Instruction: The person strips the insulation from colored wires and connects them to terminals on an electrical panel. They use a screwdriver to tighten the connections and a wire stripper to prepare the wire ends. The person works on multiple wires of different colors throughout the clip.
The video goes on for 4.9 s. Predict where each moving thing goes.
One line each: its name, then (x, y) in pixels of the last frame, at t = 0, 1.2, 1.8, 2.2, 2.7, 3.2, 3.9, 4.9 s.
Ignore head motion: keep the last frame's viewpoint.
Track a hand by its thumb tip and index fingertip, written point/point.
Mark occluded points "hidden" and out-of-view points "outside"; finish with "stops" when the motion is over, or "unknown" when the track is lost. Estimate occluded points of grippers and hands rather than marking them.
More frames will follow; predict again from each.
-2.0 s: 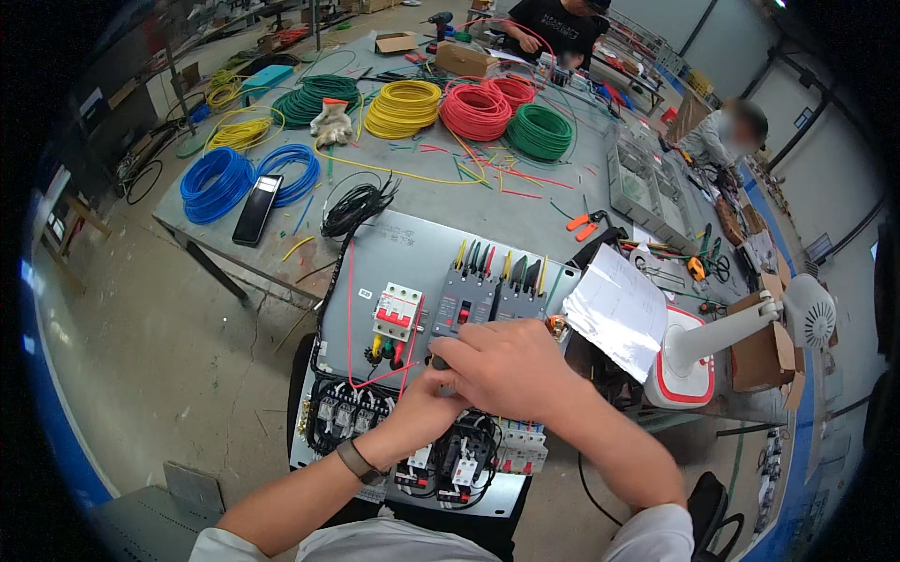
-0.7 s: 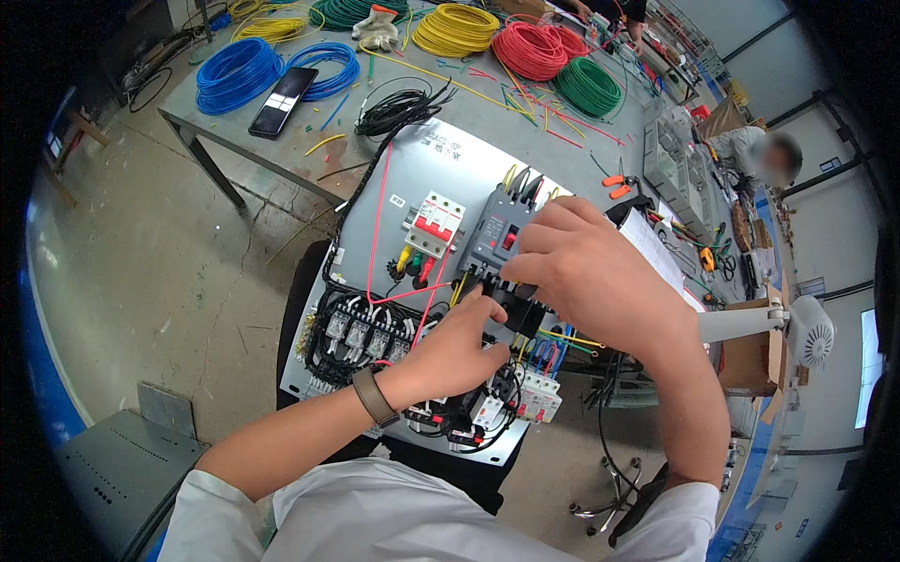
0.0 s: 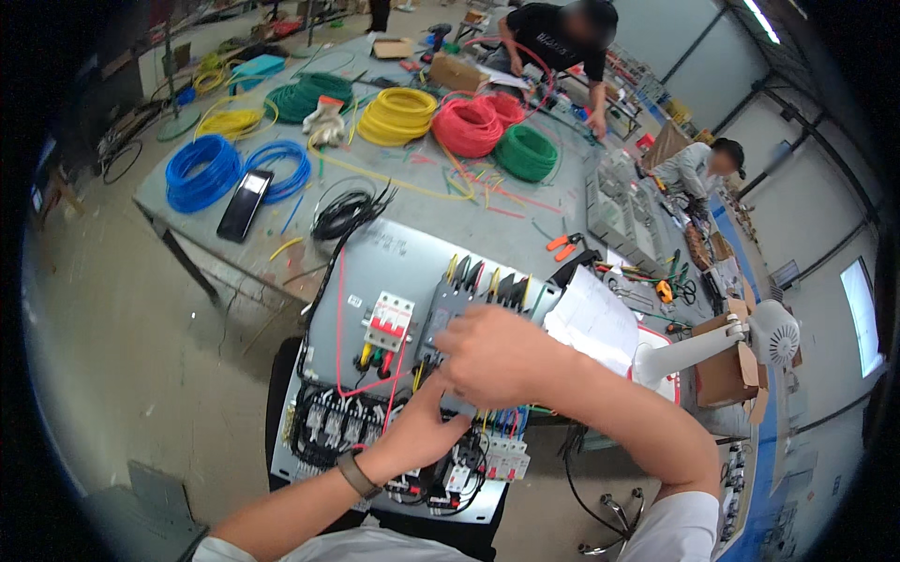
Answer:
yellow and black T-handle hex key: hidden (435, 353) (538, 368) (515, 387) (500, 372) (492, 358) (484, 366) (450, 408)
left hand: (468, 421)/(458, 376) (458, 418)/(452, 391) (451, 430)/(431, 408) (452, 429)/(432, 408) (420, 405)/(433, 387) (418, 393)/(420, 385) (463, 377)/(471, 365) (442, 384)/(454, 373)
right hand: (462, 383)/(463, 368) (445, 376)/(457, 361) (521, 376)/(529, 360) (501, 393)/(515, 379) (477, 372)/(491, 366) (471, 361)/(486, 359) (462, 360)/(479, 366) (473, 403)/(434, 353)

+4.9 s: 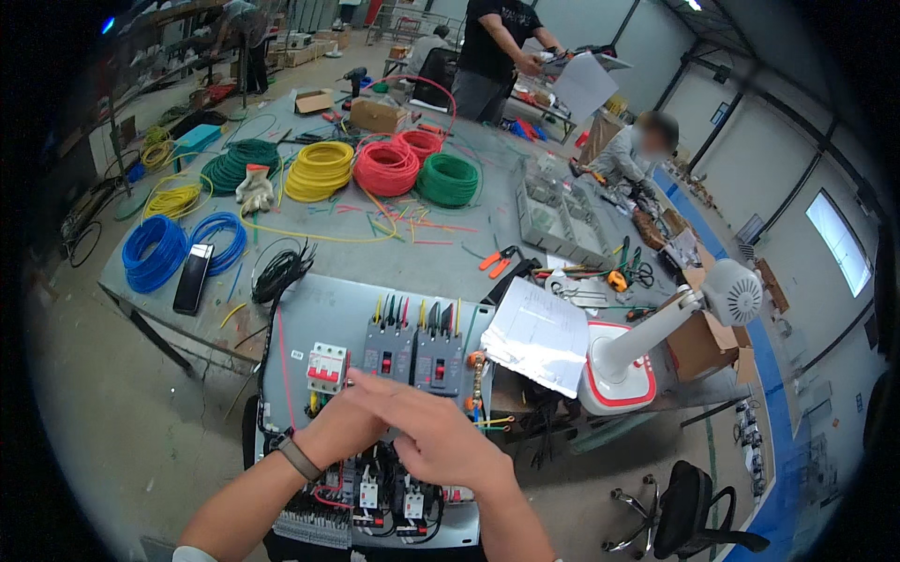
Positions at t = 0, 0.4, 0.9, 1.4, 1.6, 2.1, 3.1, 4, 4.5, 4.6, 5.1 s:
yellow and black T-handle hex key: (395, 437) (384, 455) (408, 403) (396, 406) (396, 412) (412, 420) (392, 418) (404, 405) (414, 398) (413, 410) (418, 396)
left hand: (394, 418)/(403, 405) (402, 418)/(403, 407) (400, 401)/(393, 396) (403, 427)/(408, 419) (404, 423)/(413, 416) (357, 394)/(396, 410) (348, 406)/(391, 400) (352, 405)/(392, 400) stops
right hand: (410, 430)/(354, 388) (402, 456)/(388, 445) (395, 405)/(399, 389) (394, 407)/(392, 391) (397, 408)/(394, 393) (394, 407)/(393, 391) (399, 410)/(391, 398) (400, 412)/(395, 398) (405, 407)/(399, 396) (404, 408)/(399, 397) (408, 405)/(403, 388)

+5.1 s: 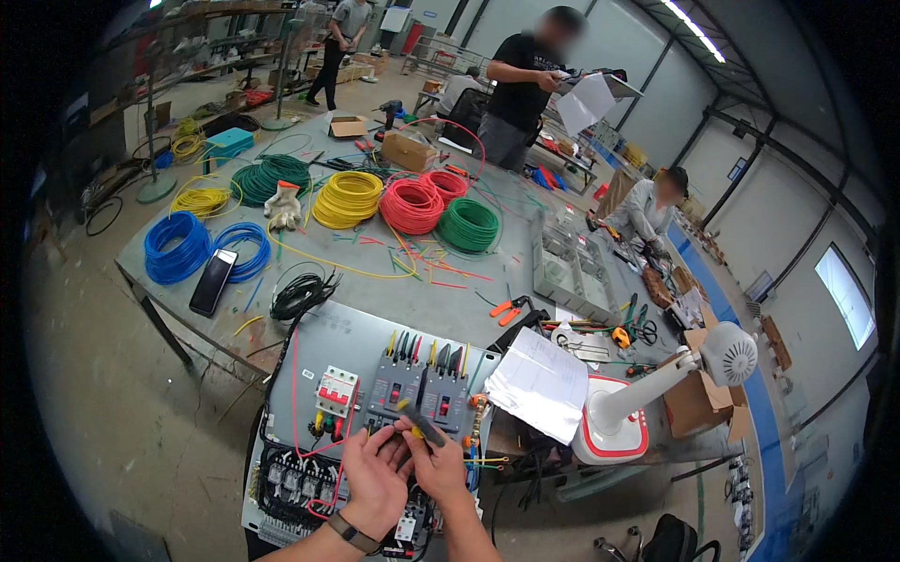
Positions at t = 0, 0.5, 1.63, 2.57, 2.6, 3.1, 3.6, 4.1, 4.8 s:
yellow and black T-handle hex key: (418, 429) (437, 432) (542, 475) (531, 434) (529, 435) (528, 513) (511, 500) (481, 442) (477, 427)
red wire with ring terminal: (295, 416) (295, 416) (295, 416) (299, 480) (304, 471) (367, 470) (368, 479) (381, 512) (390, 503)
left hand: (359, 429)/(394, 428) (367, 431)/(399, 427) (339, 466)/(341, 451) (274, 458)/(281, 443) (284, 458)/(292, 445) (352, 467)/(357, 458) (353, 468)/(363, 473) (376, 501)/(378, 499) (376, 500)/(384, 503)
right hand: (407, 435)/(404, 419) (414, 434)/(409, 427) (468, 470)/(459, 461) (466, 479)/(455, 477) (462, 484)/(451, 482) outside/(402, 500) (429, 534)/(394, 506) (438, 513)/(401, 538) (442, 490)/(416, 529)

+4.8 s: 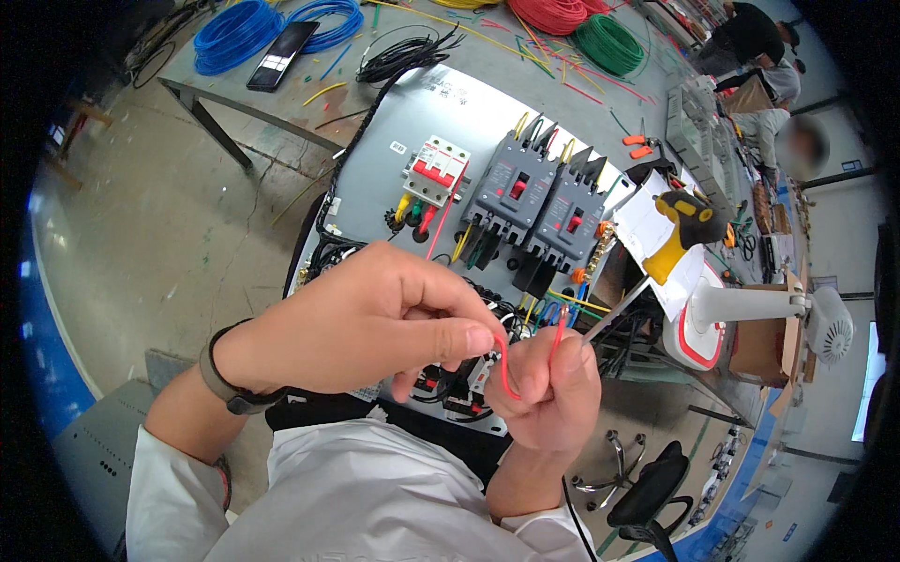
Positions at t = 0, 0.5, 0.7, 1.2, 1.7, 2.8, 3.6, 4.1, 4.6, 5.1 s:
yellow and black T-handle hex key: (662, 261) (665, 279) (704, 342) (679, 340) (668, 316) (774, 460) (736, 387) (563, 240) (703, 264) (673, 329)
red wire with ring terminal: (502, 347) (504, 380) (504, 381) (513, 386) (507, 376) (678, 378) (616, 320) (547, 268) (514, 264) (521, 270)
left hand: (488, 343)/(491, 346) (498, 357)/(490, 367) (498, 359)/(488, 369) (509, 369)/(500, 370) (497, 356)/(502, 347) (419, 321)/(426, 322) (422, 324)/(427, 324) (532, 283)/(531, 282) (512, 276)/(505, 286) (513, 284)/(511, 284)
right hand: (586, 343)/(523, 395) (569, 390)/(521, 379) (569, 396)/(537, 380) (581, 396)/(517, 421) (566, 388)/(509, 413) (694, 448)/(632, 444) (628, 370)/(587, 364) (519, 297)/(501, 301) (636, 310)/(620, 287) (565, 276)/(561, 262)

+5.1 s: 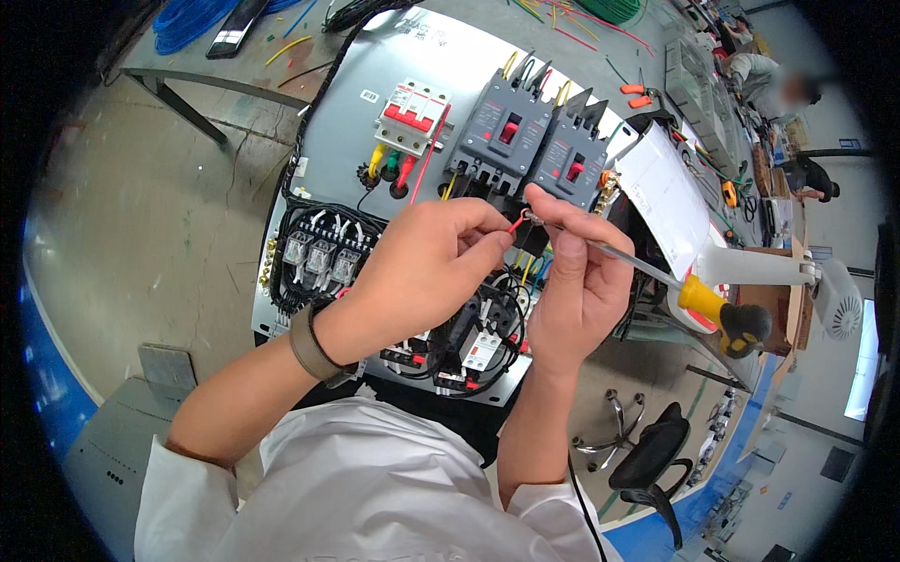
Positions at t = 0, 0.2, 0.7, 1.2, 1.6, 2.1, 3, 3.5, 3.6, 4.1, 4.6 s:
yellow and black T-handle hex key: (696, 296) (655, 296) (611, 273) (575, 245) (574, 184) (570, 202) (573, 197) (578, 187) (561, 187) (570, 189) (572, 185)
red wire with ring terminal: (515, 225) (510, 223) (487, 222) (484, 221) (482, 217) (482, 215) hidden hidden hidden hidden hidden
small metal terminal screw: (532, 216) (521, 207) (504, 204) (500, 196) hidden hidden hidden hidden hidden hidden hidden
left hand: (506, 241)/(503, 242) (503, 242)/(500, 235) (496, 277)/(486, 255) (496, 280)/(489, 256) (497, 281)/(483, 255) (505, 281)/(474, 259) (507, 275)/(475, 257) (506, 274)/(477, 255) (507, 274)/(477, 255) (507, 275)/(479, 256) (508, 275)/(482, 243)
right hand: (568, 231)/(563, 215) (549, 226)/(540, 212) (528, 226)/(530, 213) (516, 210)/(522, 202) (515, 186)/(524, 182) (513, 190)/(516, 170) (520, 183)/(529, 171) (523, 179)/(533, 174) (516, 184)/(524, 179) (521, 184)/(523, 171) (521, 181)/(523, 166)

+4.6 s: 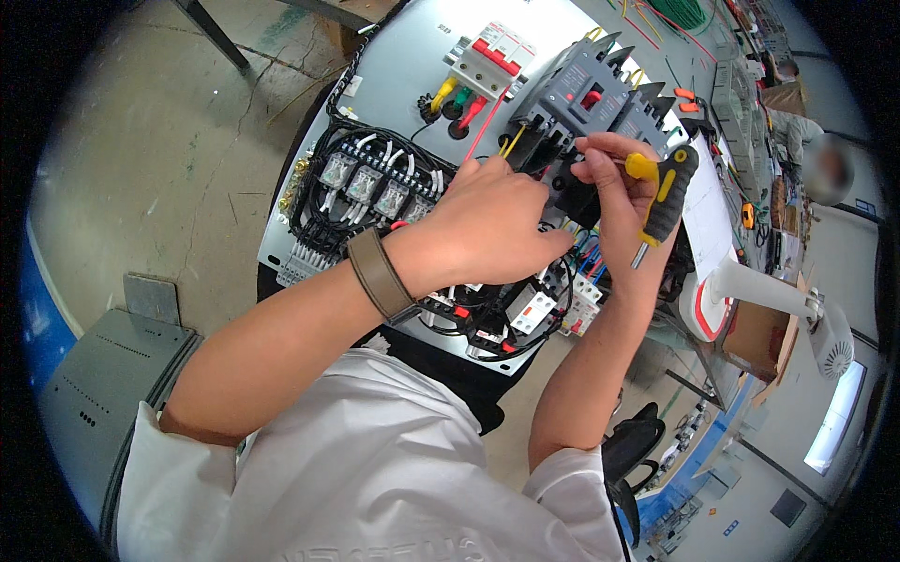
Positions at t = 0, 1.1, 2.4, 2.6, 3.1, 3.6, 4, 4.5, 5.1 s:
yellow and black T-handle hex key: (640, 167) (640, 166) (638, 169) (629, 160) (626, 192) (624, 156) (606, 174) (611, 145) (646, 115)
left hand: (557, 241)/(530, 204) (551, 224)/(538, 171) (550, 225)/(538, 180) (549, 229)/(534, 189) (553, 231)/(544, 199) (544, 226)/(529, 200) (545, 221)/(534, 199) (550, 219)/(545, 197) (545, 224)/(540, 184)
right hand: (592, 150)/(594, 137) (664, 125)/(684, 98) (638, 253)/(666, 158) (625, 223)/(666, 162) (601, 246)/(602, 188) (564, 166)/(592, 145) (585, 221)/(571, 214) (578, 194)/(563, 165) (610, 115)/(595, 86)

